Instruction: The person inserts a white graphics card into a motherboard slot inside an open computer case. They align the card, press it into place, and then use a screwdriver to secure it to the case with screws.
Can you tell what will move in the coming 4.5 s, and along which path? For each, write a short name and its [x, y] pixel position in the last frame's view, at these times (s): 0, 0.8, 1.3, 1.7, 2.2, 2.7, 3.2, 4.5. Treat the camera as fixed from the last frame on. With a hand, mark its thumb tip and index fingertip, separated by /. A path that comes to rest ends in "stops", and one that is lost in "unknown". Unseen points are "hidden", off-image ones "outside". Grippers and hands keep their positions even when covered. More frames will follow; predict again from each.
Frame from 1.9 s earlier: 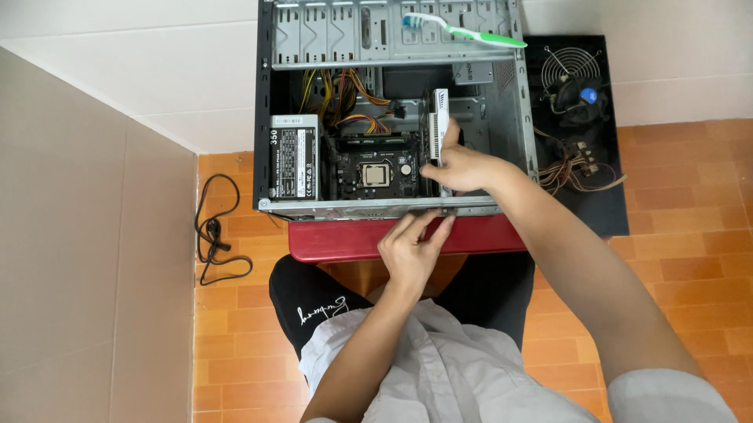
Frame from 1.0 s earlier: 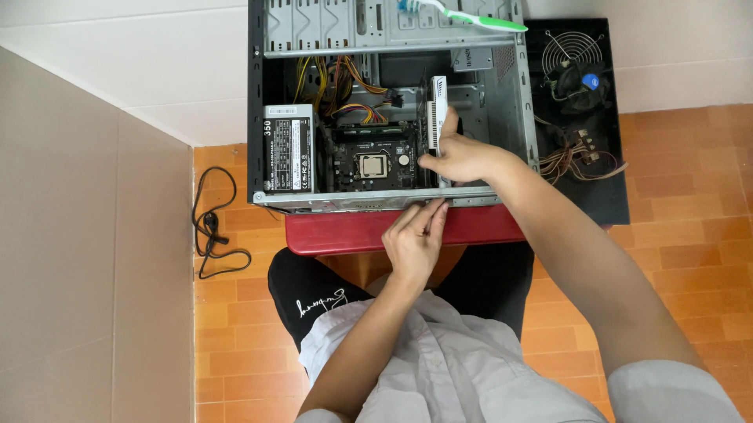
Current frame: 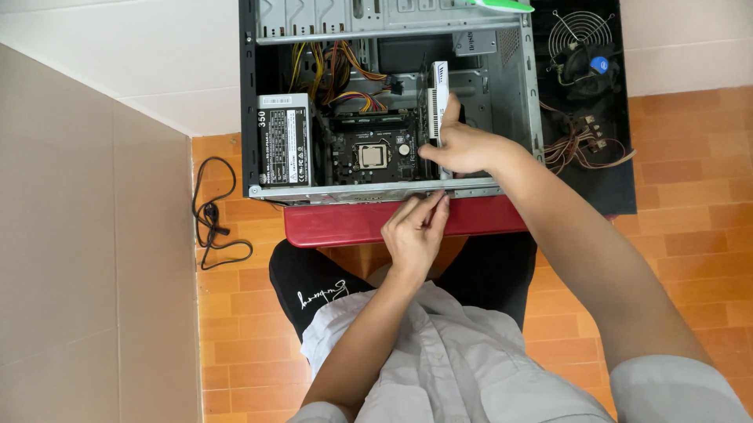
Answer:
left hand: [446, 198]/[445, 192] [446, 201]/[440, 191] [448, 199]/[440, 193] [446, 201]/[439, 193] [446, 200]/[441, 192] [446, 200]/[440, 194] [449, 206]/[441, 192] [350, 176]/[355, 167]
right hand: [413, 151]/[453, 174] [412, 152]/[447, 172] [413, 153]/[450, 175] [413, 152]/[450, 175] [413, 153]/[448, 170] [414, 152]/[450, 174] [411, 151]/[446, 169] [605, 163]/[598, 157]

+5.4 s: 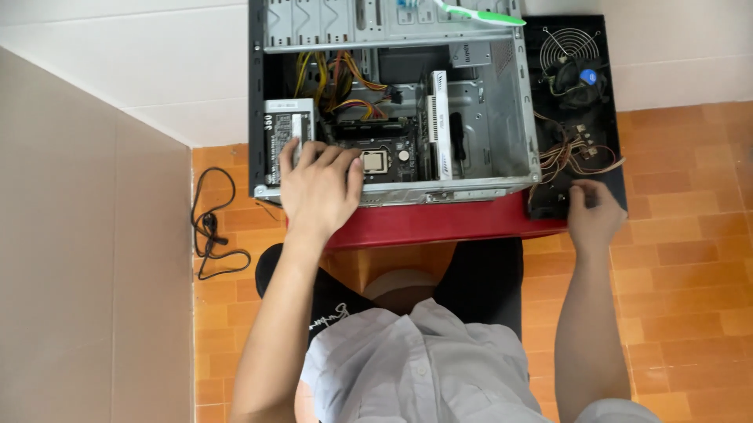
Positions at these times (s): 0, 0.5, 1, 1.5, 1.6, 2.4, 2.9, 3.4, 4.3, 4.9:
black-handled screwdriver: [459, 146] [459, 146] [459, 146] [466, 131] [468, 128] [489, 87] [522, 184] [526, 199] [493, 196] [478, 199]
left hand: [356, 158]/[359, 157] [357, 156]/[360, 148] [356, 145]/[356, 144] [360, 156]/[359, 148] [359, 154]/[359, 148] [408, 122]/[413, 115] [444, 74]/[441, 47] [441, 94]/[433, 59] [448, 88]/[442, 62] [445, 90]/[442, 63]
right hand: [578, 188]/[571, 186] [545, 56]/[541, 38] [561, 64]/[552, 61] [468, 121]/[478, 124] [462, 124]/[471, 127] [483, 73]/[503, 68] [593, 168]/[566, 160] [578, 200]/[562, 184] [536, 208]/[520, 203] [508, 205]/[505, 198]

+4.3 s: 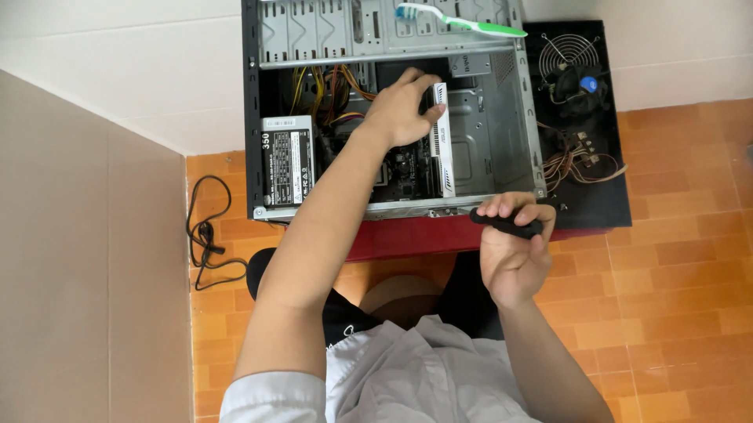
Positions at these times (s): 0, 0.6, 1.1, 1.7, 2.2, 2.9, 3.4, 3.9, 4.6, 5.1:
black-handled screwdriver: [492, 220] [476, 223] [472, 213] [468, 215] [459, 217] [450, 213] [474, 212] [455, 217] [468, 213] [447, 222]
right hand: [536, 233]/[519, 227] [508, 231]/[504, 222] [481, 207]/[489, 198] [461, 216]/[482, 206] [439, 235]/[455, 206] [462, 218]/[440, 197] [461, 189]/[478, 211] [473, 221]/[441, 204] [457, 203]/[462, 201] [453, 234]/[434, 213]

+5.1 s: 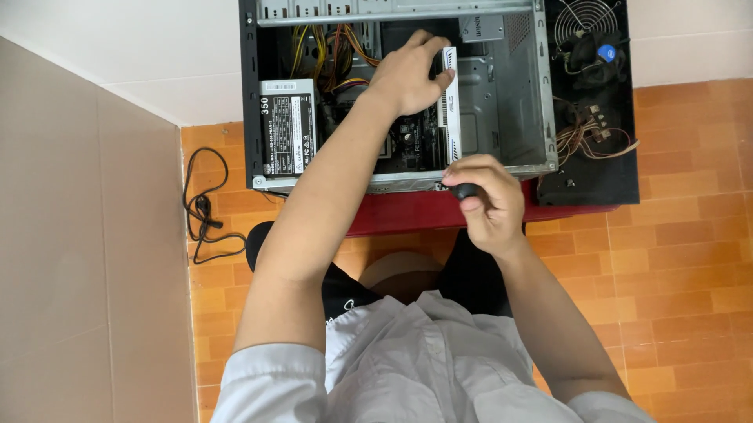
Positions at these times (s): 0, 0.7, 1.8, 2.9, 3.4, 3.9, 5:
black-handled screwdriver: [460, 190] [464, 184] [478, 185] [480, 192] [485, 184] [488, 186] [520, 196]
right hand: [467, 202]/[446, 182] [464, 181]/[437, 178] [511, 190]/[489, 155] [515, 197]/[467, 179] [467, 179]/[480, 173] [473, 186]/[466, 174] [515, 208]/[515, 183]

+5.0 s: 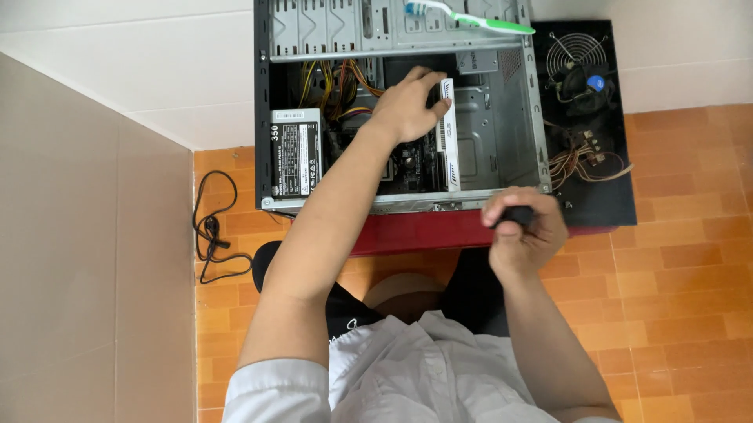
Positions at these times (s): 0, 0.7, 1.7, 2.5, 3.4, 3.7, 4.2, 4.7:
black-handled screwdriver: [509, 216] [482, 229] [478, 225] [476, 225] [471, 228] [475, 225] [474, 227] [472, 231]
right hand: [505, 228]/[505, 204] [455, 212]/[459, 203] [448, 208]/[454, 204] [445, 208]/[454, 204] [450, 210]/[453, 201] stops

